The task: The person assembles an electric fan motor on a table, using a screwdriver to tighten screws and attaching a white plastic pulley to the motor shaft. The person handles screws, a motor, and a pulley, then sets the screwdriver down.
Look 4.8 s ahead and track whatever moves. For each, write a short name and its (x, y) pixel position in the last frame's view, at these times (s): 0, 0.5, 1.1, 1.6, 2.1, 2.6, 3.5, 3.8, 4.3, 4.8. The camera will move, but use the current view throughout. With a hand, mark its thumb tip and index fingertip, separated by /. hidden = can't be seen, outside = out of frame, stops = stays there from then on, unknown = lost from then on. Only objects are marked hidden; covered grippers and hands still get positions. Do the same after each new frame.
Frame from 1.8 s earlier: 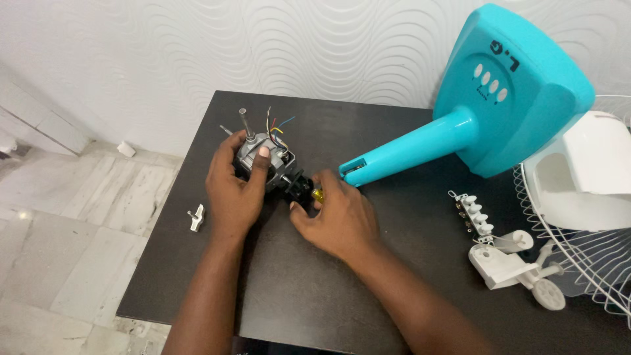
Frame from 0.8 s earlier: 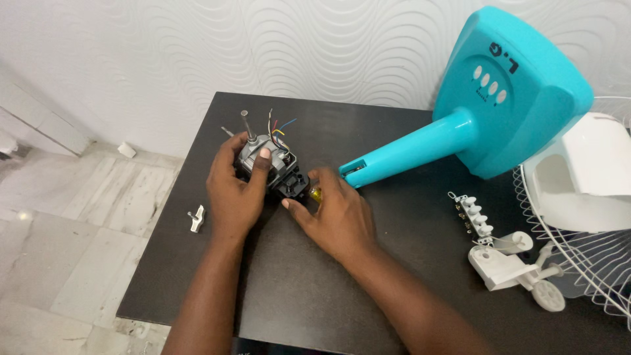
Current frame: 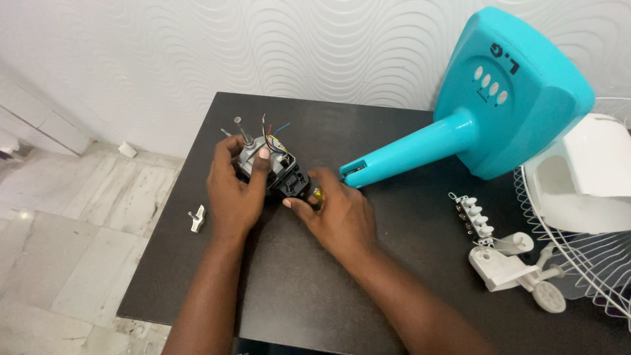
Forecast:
gray metal fan motor with wires: (264, 159) (268, 161) (273, 156) (280, 154) (285, 153) stops
left hand: (266, 149)/(245, 139) (254, 146)/(246, 144) (244, 151)/(240, 141) (242, 153)/(246, 147) (252, 148)/(248, 139) (242, 149)/(233, 146) (244, 153)/(226, 150) (227, 154)/(219, 146) (211, 148)/(210, 143) (192, 194)/(185, 185)
right hand: (287, 204)/(314, 179) (286, 207)/(313, 178) (289, 207)/(315, 166) (292, 206)/(312, 163) (294, 206)/(306, 164) (295, 202)/(307, 160) (295, 202)/(302, 164) stops

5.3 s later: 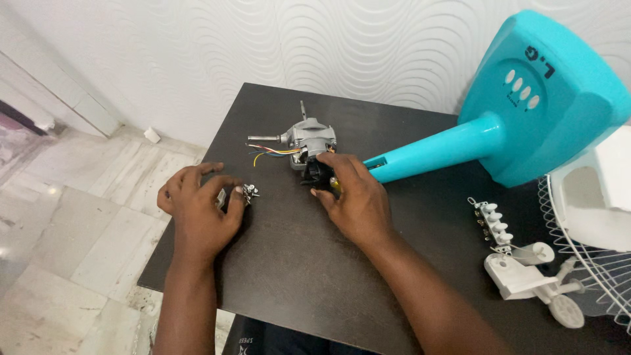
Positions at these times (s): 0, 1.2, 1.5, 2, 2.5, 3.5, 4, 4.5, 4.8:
left hand: (236, 195)/(238, 186) (240, 196)/(240, 185) (240, 194)/(237, 183) (239, 191)/(235, 183) (279, 178)/(276, 170) (309, 165)/(305, 159) (306, 165)/(305, 162) (302, 175)/(308, 158) (303, 174)/(305, 159)

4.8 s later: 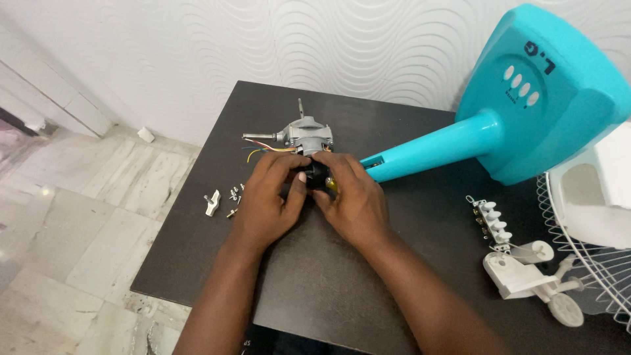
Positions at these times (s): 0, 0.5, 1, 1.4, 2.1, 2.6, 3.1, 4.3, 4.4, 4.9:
left hand: (303, 174)/(305, 158) (298, 171)/(303, 155) (299, 171)/(300, 162) (295, 170)/(289, 161) (303, 166)/(301, 158) stops

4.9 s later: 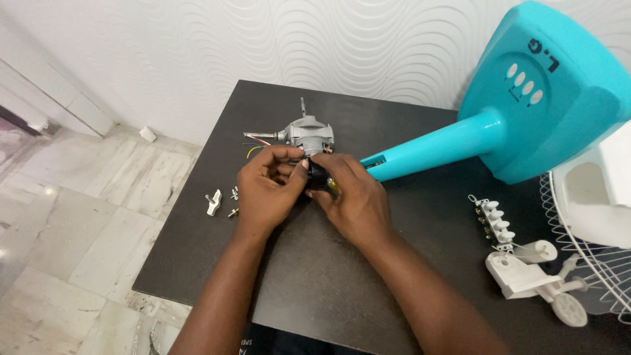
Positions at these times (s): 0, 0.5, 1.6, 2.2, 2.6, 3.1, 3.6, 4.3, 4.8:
gray metal fan motor with wires: (310, 134) (310, 134) (304, 139) (300, 141) (299, 142) (293, 137) stops
black plastic gearbox housing: (317, 174) (318, 174) (315, 170) (318, 169) (320, 167) (318, 162) stops
yellow-handled screwdriver: (332, 183) (333, 183) (336, 183) (338, 182) (340, 179) (372, 177) (362, 182) (342, 185) (342, 184)
left hand: (304, 163)/(300, 153) (304, 162)/(301, 155) (324, 190)/(272, 111) (328, 191)/(280, 121) (327, 187)/(275, 128) (323, 177)/(267, 128) stops
right hand: (311, 195)/(317, 156) (310, 195)/(320, 154) (321, 189)/(332, 156) (329, 188)/(332, 147) (328, 188)/(332, 151) (367, 155)/(355, 162) (357, 185)/(360, 177) (338, 192)/(342, 181) (338, 191)/(341, 184)

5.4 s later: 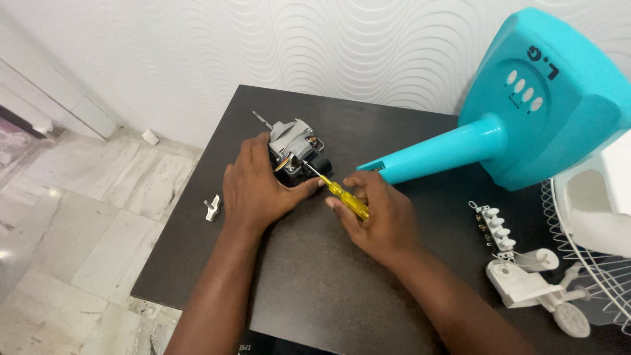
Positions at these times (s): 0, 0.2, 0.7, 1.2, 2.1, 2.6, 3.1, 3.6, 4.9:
yellow-handled screwdriver: (340, 192) (341, 188) (340, 187) (341, 182) (335, 189) (337, 182) stops
right hand: (330, 204)/(351, 181) (332, 197)/(350, 190) (333, 194)/(346, 183) (340, 191)/(352, 182) (330, 197)/(346, 183) (331, 188)/(347, 188) stops

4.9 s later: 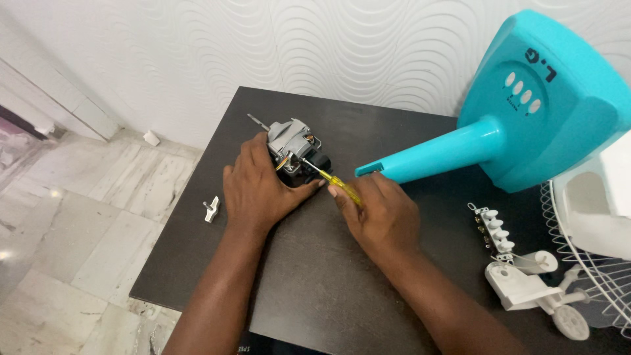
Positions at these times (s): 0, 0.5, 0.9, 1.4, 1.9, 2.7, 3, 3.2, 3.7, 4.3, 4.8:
left hand: (324, 185)/(264, 137) (322, 184)/(263, 136) (322, 184)/(263, 136) (322, 185)/(264, 135) (322, 186)/(264, 137) (324, 187)/(264, 136) (320, 188)/(265, 136) (310, 182)/(265, 134) stops

